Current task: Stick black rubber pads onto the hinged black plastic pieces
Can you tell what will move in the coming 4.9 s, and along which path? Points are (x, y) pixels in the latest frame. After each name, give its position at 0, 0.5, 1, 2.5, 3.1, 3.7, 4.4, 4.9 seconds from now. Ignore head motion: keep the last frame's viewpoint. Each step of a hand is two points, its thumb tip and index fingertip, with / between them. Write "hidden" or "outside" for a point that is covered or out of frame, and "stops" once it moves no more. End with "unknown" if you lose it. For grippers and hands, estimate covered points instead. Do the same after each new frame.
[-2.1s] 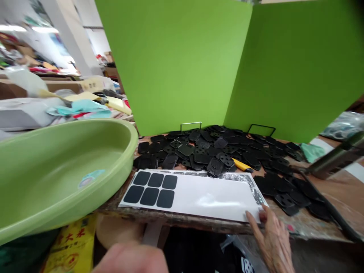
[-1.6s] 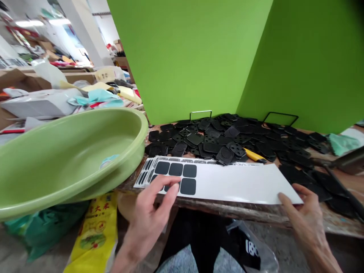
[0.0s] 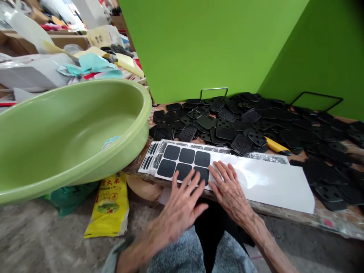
hinged black plastic piece: (242, 144) (242, 144) (241, 142) (226, 187) (219, 192) (223, 200) (216, 220) (217, 219)
left hand: (203, 205)/(204, 191) (186, 173)/(188, 159) (185, 170)/(186, 159) (217, 189)/(218, 176) (207, 191)/(214, 199) (199, 200)/(206, 178) (208, 214)/(208, 212) (203, 211)/(212, 211)
right hand: (212, 181)/(209, 167) (220, 175)/(215, 163) (250, 144)/(245, 138) (246, 209)/(242, 187) (258, 194)/(240, 197) (252, 209)/(242, 206) (245, 238)/(233, 221) (248, 241)/(234, 224)

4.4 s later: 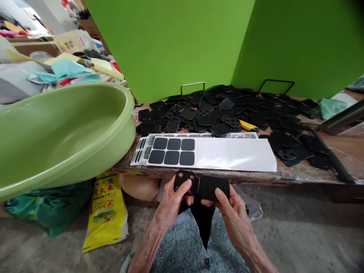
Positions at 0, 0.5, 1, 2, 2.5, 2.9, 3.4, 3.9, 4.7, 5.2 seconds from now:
hinged black plastic piece: (199, 186) (198, 185) (192, 194) (187, 188) (187, 186) (187, 187) (187, 196) (213, 205) (209, 200) (204, 201)
left hand: (191, 181)/(193, 181) (186, 178)/(194, 179) (169, 177)/(186, 166) (175, 172)/(183, 170) (184, 178)/(186, 170) (186, 179)/(189, 173) (169, 176)/(181, 172) (198, 185)/(201, 186) (199, 188)/(204, 185) (193, 188)/(195, 182)
right hand: (219, 190)/(212, 183) (221, 191)/(212, 185) (212, 195)/(209, 188) (213, 192)/(205, 186) (199, 197)/(205, 183) (208, 189)/(203, 186) (205, 200)/(202, 195) (235, 211)/(226, 207) (228, 217)/(221, 217) (222, 212)/(214, 221)

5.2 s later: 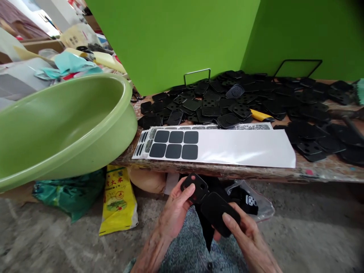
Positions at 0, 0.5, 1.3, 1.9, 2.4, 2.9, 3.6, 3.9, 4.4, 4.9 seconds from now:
hinged black plastic piece: (205, 199) (205, 195) (195, 196) (200, 201) (199, 198) (200, 197) (197, 197) (197, 190) (197, 198) (197, 188)
left hand: (194, 185)/(197, 178) (192, 182)/(196, 179) (184, 178)/(186, 172) (184, 180)/(190, 188) (192, 189)/(194, 192) (191, 187)/(193, 190) (189, 187)/(192, 190) (192, 187)/(195, 187) (187, 189)/(191, 189) (191, 185)/(194, 183)
right hand: (225, 212)/(217, 221) (221, 217)/(215, 209) (208, 230)/(210, 199) (224, 198)/(213, 211) (222, 197)/(216, 217) (221, 191)/(214, 199) (218, 196)/(213, 216) (210, 205)/(205, 200) (215, 208)/(210, 223) (210, 198)/(207, 201)

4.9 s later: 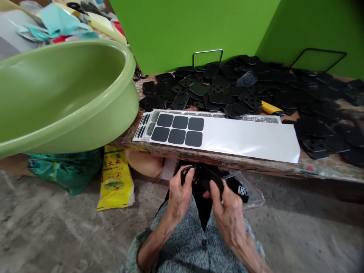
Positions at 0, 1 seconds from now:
left hand: (194, 170)/(196, 169) (184, 168)/(198, 164)

